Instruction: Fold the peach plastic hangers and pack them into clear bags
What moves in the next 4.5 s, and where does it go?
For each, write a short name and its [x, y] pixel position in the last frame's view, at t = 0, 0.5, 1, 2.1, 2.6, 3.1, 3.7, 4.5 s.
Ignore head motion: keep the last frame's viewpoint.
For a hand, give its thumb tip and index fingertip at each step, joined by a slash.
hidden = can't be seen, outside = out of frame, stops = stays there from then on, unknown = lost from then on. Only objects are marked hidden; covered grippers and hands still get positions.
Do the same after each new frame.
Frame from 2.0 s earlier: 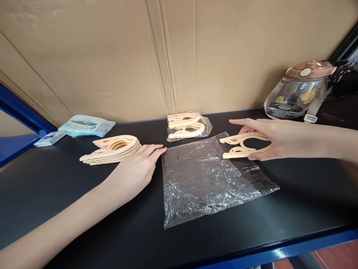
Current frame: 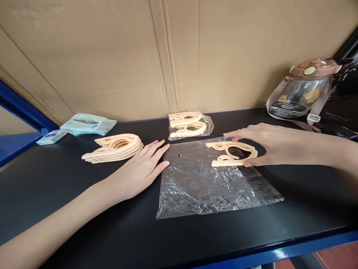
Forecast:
peach plastic folding hanger: [232, 153] [212, 153] [197, 152] [186, 154] stops
peach plastic folding hanger: [114, 143] [114, 143] [114, 143] [114, 143] [114, 143] [114, 141] [193, 176] [192, 176]
left hand: [168, 163]/[170, 146] [168, 162]/[168, 146] [168, 162]/[167, 146] [172, 164]/[174, 147] [142, 153]/[143, 124] [125, 146]/[125, 130] [195, 194]/[200, 145] [194, 197]/[195, 148]
right hand: [243, 161]/[225, 135] [226, 165]/[214, 135] [218, 156]/[211, 134] [220, 156]/[208, 138] [228, 141]/[220, 135] [228, 140]/[221, 136] [206, 198]/[198, 162] [208, 194]/[203, 161]

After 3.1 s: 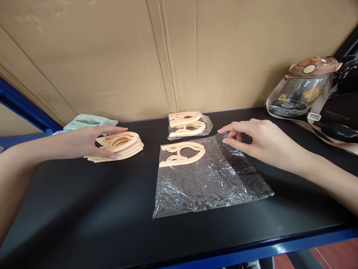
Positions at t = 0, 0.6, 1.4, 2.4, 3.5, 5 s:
peach plastic folding hanger: [115, 141] [187, 174] [188, 174] [238, 133] [224, 173] [188, 185]
left hand: [126, 146]/[126, 130] [192, 192]/[197, 144] [191, 195]/[193, 148] [168, 155]/[182, 149] [168, 160]/[182, 155] [167, 161]/[181, 154]
right hand: [226, 140]/[219, 135] [202, 196]/[195, 161] [205, 192]/[200, 160] [235, 143]/[233, 118] [247, 180]/[223, 151] [236, 175]/[209, 161]

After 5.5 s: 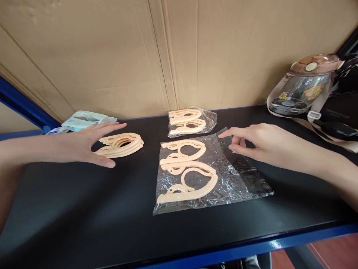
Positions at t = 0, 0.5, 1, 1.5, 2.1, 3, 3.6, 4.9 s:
peach plastic folding hanger: [119, 142] [116, 141] [168, 140] [212, 156] [247, 146] [213, 153] [197, 152] [189, 155]
clear plastic bag: [206, 173] [206, 173] [206, 173] [206, 173] [206, 173] [215, 179] [215, 178] [213, 177]
left hand: [119, 158]/[122, 123] [121, 129]/[114, 120] [162, 157]/[163, 128] [191, 178]/[190, 137] [165, 151]/[170, 144] [171, 156]/[177, 145] [170, 154]/[176, 142] [170, 149]/[172, 149]
right hand: [232, 146]/[219, 140] [229, 148]/[218, 141] [219, 158]/[207, 138] [215, 170]/[201, 136] [245, 154]/[230, 130] [222, 165]/[210, 128] [217, 158]/[213, 130] [211, 158]/[205, 141]

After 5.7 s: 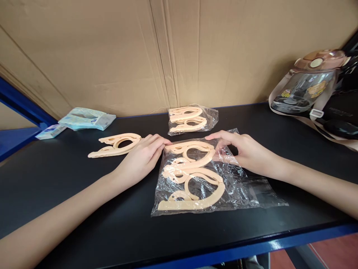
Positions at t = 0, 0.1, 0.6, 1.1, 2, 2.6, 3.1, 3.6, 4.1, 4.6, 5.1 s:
peach plastic folding hanger: [116, 143] [116, 143] [116, 143] [116, 143] [117, 142] [160, 136] [209, 159] [267, 144] [245, 167] [224, 178] [211, 184]
left hand: [165, 145]/[171, 147] [165, 144]/[170, 145] [171, 147]/[171, 146] [141, 153]/[144, 129] [122, 150]/[120, 128] [166, 153]/[159, 122] [193, 180]/[192, 140] [176, 160]/[182, 145] [176, 158]/[182, 143] [173, 160]/[180, 142] [159, 191]/[173, 140]
right hand: [212, 157]/[205, 142] [211, 157]/[205, 142] [209, 156]/[204, 142] [219, 148]/[211, 131] [225, 139]/[220, 124] [216, 157]/[211, 132] [217, 177]/[205, 133] [272, 157]/[250, 131] [257, 181]/[226, 150] [249, 191]/[215, 148] [244, 190]/[210, 148]

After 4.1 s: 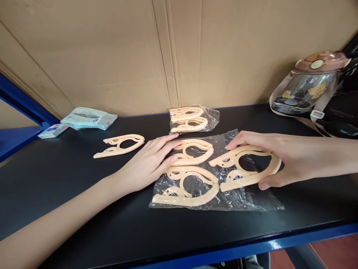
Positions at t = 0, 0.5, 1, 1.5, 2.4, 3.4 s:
peach plastic folding hanger: [246, 167] [225, 178] [212, 183] [199, 183] stops
peach plastic folding hanger: [120, 145] [120, 145] [120, 145] [120, 145] [120, 145] [130, 140]
clear plastic bag: [210, 174] [210, 174] [211, 174] [216, 172] stops
left hand: [177, 157]/[184, 143] [174, 159]/[181, 142] [161, 191]/[175, 140] [166, 172]/[175, 135] [170, 189]/[179, 139] [127, 146]/[127, 131]
right hand: [258, 181]/[227, 150] [250, 191]/[216, 148] [245, 190]/[211, 148] [238, 185]/[207, 146] [233, 181]/[206, 144] [233, 146]/[221, 129]

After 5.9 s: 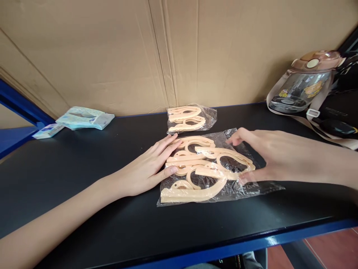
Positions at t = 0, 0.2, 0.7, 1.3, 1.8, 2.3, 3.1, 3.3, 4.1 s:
peach plastic folding hanger: [194, 182] [194, 182] [194, 182] [194, 182] [194, 182] [194, 182] [195, 188] [197, 192] hidden
peach plastic folding hanger: hidden [222, 163] [198, 159] [195, 160] [197, 160] [197, 160] [195, 161] [195, 164] hidden
clear plastic bag: [214, 169] [214, 168] [214, 169] [213, 170] [213, 170] [211, 171] [204, 171] [202, 173] [200, 204]

